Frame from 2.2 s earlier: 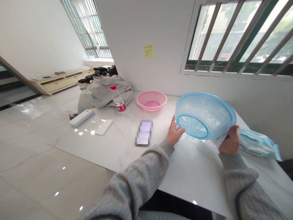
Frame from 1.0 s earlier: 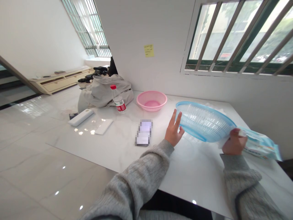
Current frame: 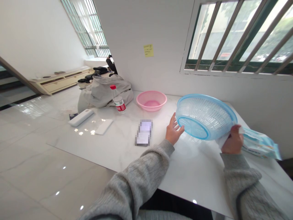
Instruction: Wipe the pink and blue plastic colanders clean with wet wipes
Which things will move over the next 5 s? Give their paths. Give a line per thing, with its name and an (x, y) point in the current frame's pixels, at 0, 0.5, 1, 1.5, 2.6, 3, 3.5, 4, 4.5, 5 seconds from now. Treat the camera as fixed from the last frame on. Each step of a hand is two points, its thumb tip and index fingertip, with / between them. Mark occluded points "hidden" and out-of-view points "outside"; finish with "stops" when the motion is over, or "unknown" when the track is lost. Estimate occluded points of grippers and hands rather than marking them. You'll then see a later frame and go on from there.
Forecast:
left hand: (186, 126)/(174, 113) (183, 127)/(177, 112) (188, 128)/(176, 112) (187, 126)/(173, 113) (188, 128)/(175, 112) (186, 127)/(173, 112) (185, 128)/(184, 113) (188, 127)/(173, 113) stops

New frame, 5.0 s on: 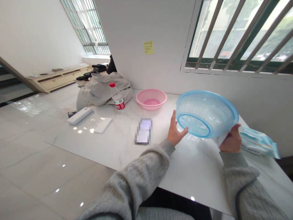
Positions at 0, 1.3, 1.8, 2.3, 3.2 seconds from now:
blue plastic colander: (206, 114) (208, 113) (202, 118) (206, 113) (200, 112)
white wet wipe: (222, 139) (221, 140) (220, 137) (220, 138) (214, 136)
left hand: (189, 128)/(175, 110) (189, 128)/(175, 112) (181, 126)/(176, 110) (190, 129)/(174, 112) (187, 126)/(175, 114)
right hand: (239, 123)/(227, 121) (239, 124)/(227, 120) (234, 124)/(226, 125) (237, 122)/(224, 120) (232, 124)/(220, 122)

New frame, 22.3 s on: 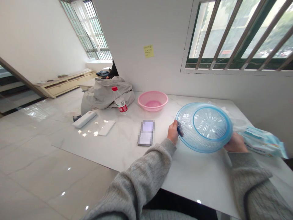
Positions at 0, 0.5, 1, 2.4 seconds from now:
left hand: (176, 117)/(180, 126) (175, 117)/(180, 122) (172, 118)/(177, 122) (170, 119)/(176, 119)

